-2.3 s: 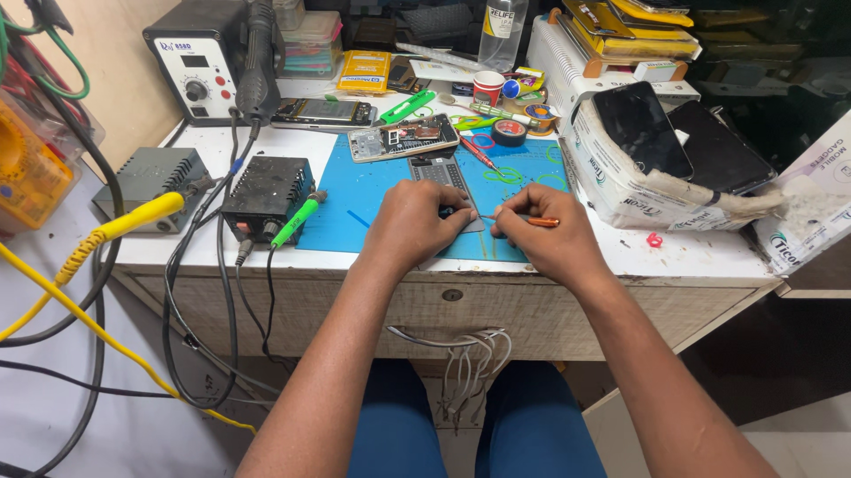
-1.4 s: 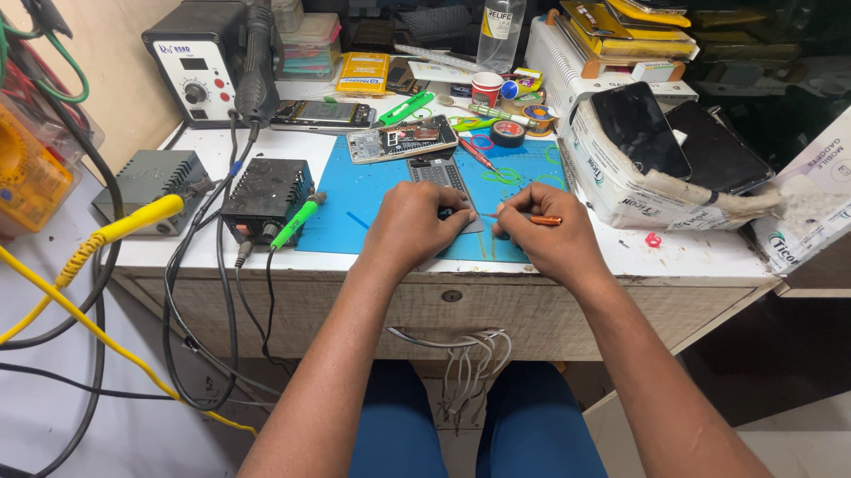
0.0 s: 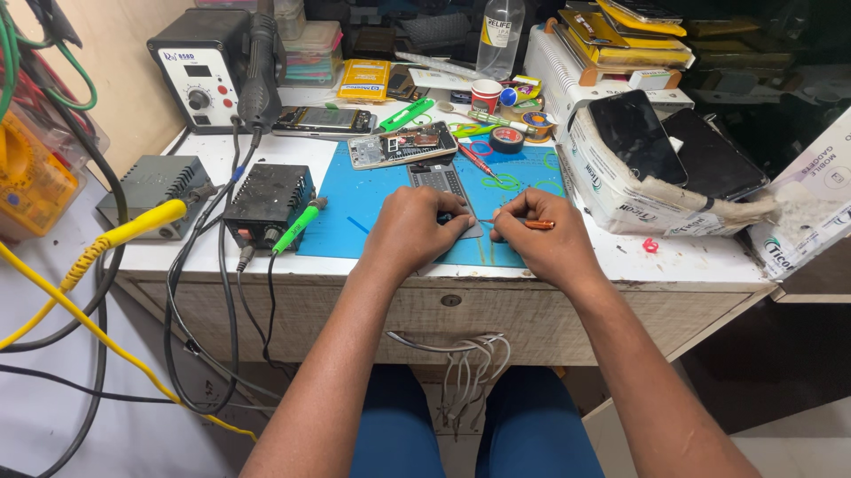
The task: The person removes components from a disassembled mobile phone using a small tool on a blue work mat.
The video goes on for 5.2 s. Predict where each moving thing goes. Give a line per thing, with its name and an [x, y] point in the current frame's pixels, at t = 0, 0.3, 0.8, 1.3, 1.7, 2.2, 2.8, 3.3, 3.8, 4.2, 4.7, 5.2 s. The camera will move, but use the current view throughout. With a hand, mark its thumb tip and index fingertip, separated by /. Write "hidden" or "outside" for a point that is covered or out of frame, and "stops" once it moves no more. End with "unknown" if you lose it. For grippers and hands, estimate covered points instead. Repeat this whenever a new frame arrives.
left hand: [468, 221]/[463, 211] [469, 222]/[464, 212] [467, 221]/[462, 212] [459, 212]/[451, 191] stops

